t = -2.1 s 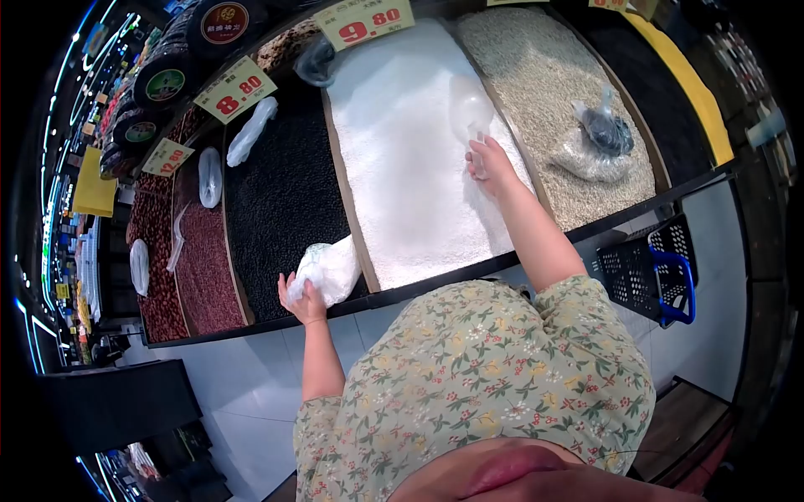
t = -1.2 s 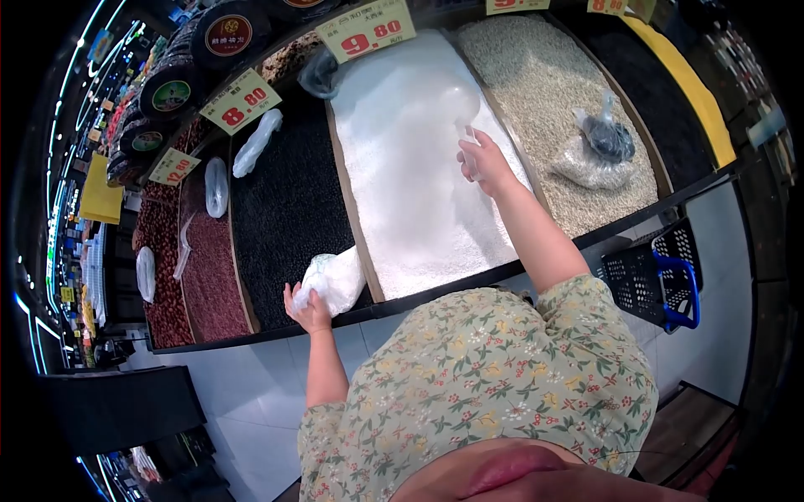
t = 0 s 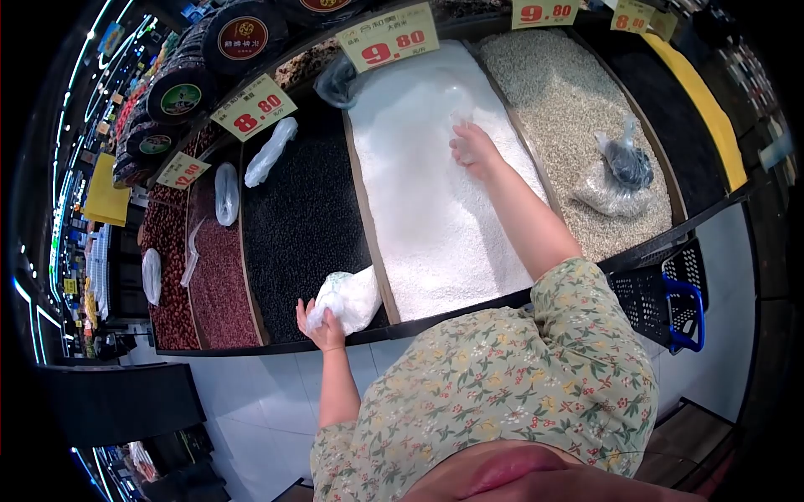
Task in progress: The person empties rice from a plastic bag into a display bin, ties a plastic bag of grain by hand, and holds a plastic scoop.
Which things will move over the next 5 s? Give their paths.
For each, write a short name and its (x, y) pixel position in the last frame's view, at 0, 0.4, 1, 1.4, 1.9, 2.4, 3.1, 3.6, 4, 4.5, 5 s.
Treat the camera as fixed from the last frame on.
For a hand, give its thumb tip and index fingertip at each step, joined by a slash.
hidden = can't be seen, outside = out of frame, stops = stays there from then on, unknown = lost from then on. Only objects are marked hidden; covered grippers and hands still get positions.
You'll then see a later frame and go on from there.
clear plastic scoop: (457, 107) (443, 104) (481, 93) (480, 84) (475, 83) (439, 76) (420, 79) (460, 118) (484, 143) (438, 106) (419, 88)
right hand: (455, 127)/(455, 125) (445, 130)/(450, 122) (472, 115)/(473, 115) (473, 105)/(473, 105) (467, 100)/(468, 101) (441, 86)/(442, 86) (424, 95)/(434, 89) (471, 163)/(475, 145) (500, 194)/(505, 171) (456, 136)/(463, 114) (430, 110)/(435, 91)

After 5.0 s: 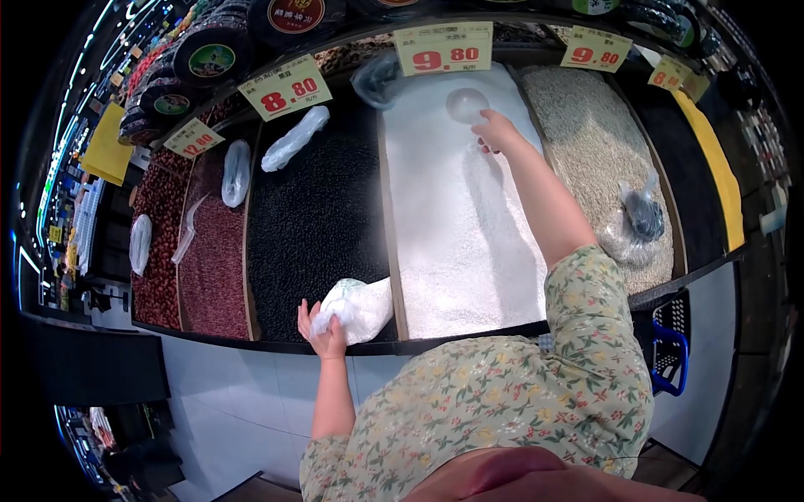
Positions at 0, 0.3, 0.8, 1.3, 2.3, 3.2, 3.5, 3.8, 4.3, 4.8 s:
clear plastic scoop: (469, 107) (463, 101) (458, 91) (484, 109) (498, 159) (558, 236) (547, 243) (516, 241) (557, 261) (544, 268)
right hand: (476, 131)/(482, 112) (468, 123)/(474, 108) (456, 107)/(463, 100) (495, 120)/(499, 103) (511, 203)/(516, 179) (553, 284)/(563, 262) (541, 293)/(549, 272) (515, 297)/(527, 271) (548, 318)/(562, 293) (533, 321)/(544, 299)

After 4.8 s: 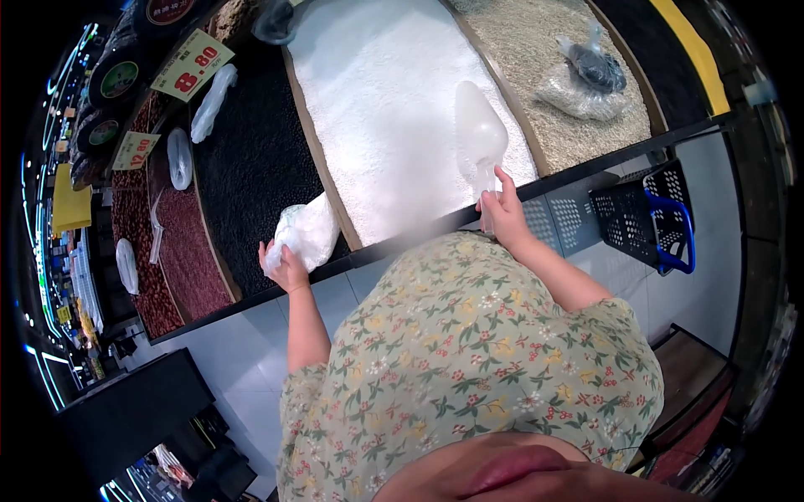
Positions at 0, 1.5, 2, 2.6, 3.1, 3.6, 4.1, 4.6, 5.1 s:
clear plastic scoop: (481, 134) (475, 134) (405, 121) (392, 154) (422, 115) (386, 198) (418, 132) (387, 123) (358, 135)
right hand: (484, 195)/(495, 170) (484, 198)/(490, 171) (446, 186)/(447, 147) (452, 195)/(435, 163) (475, 169)/(469, 132) (458, 222)/(435, 195) (485, 175)/(466, 144) (454, 171)/(439, 138) (416, 164)/(398, 137)

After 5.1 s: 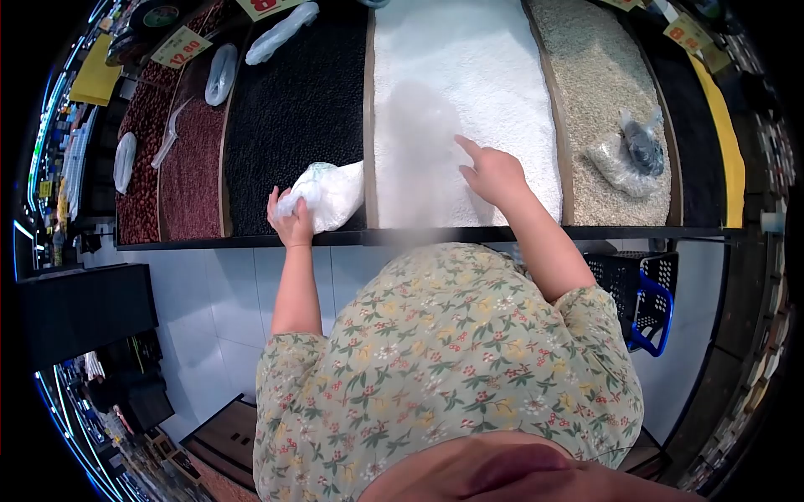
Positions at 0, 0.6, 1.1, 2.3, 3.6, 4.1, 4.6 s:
clear plastic scoop: (427, 122) (504, 96) (431, 100) (538, 103) (520, 126) stops
plastic bag of white grain: (328, 195) (329, 195) (329, 194) (326, 195) (326, 193) (324, 194) (302, 204)
left hand: (304, 201)/(292, 191) (299, 201)/(292, 192) (300, 200)/(293, 193) (303, 202)/(294, 193) (303, 200)/(289, 189) (305, 203)/(293, 188) (311, 217)/(301, 197)
right hand: (467, 171)/(460, 139) (519, 153)/(528, 129) (474, 145)/(464, 118) (541, 153)/(544, 138) (555, 166)/(568, 148) (470, 173)/(473, 148) (339, 204)/(328, 192)

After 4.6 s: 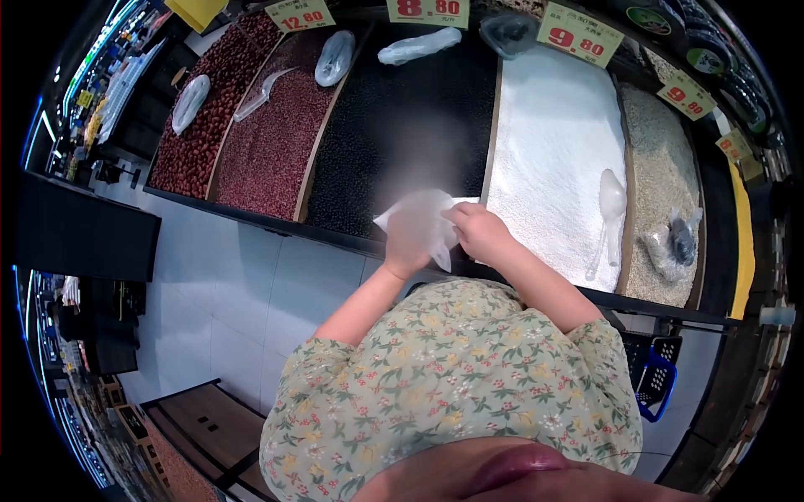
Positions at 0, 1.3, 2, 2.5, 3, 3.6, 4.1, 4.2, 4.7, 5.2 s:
plastic bag of white grain: (428, 218) (425, 219) (424, 214) (427, 219) (430, 223) (420, 226) (419, 202) (420, 201) (418, 204) (419, 191)
left hand: (443, 235)/(440, 212) (415, 218)/(425, 208) (414, 233)/(415, 224) (418, 237)/(413, 231) (420, 227)/(418, 222) (404, 230)/(409, 199) (384, 209)/(382, 183) (407, 230)/(405, 196) (340, 170)/(337, 155) (402, 206)/(409, 204)
right hand: (460, 230)/(451, 215) (428, 212)/(431, 207) (436, 217)/(435, 202) (446, 224)/(438, 217) (444, 235)/(438, 220) (440, 237)/(441, 214) (436, 210)/(443, 213) (436, 210)/(441, 212) (434, 230)/(438, 216) (451, 221)/(461, 218)

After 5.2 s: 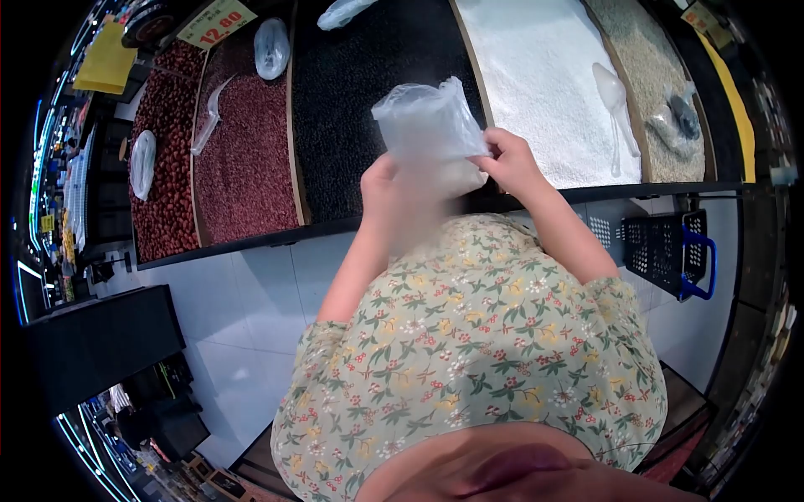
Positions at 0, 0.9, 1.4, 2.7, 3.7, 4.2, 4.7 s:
plastic bag of white grain: (431, 141) (454, 160) (444, 179) (449, 130) (483, 40) outside outside
left hand: (421, 163)/(427, 158) (414, 180)/(412, 176) (415, 171)/(418, 167) (396, 186)/(375, 162) (398, 67)/(404, 66) outside outside
right hand: (474, 161)/(482, 154) (496, 177)/(494, 166) (437, 212)/(438, 186) (470, 119)/(458, 100) outside outside outside

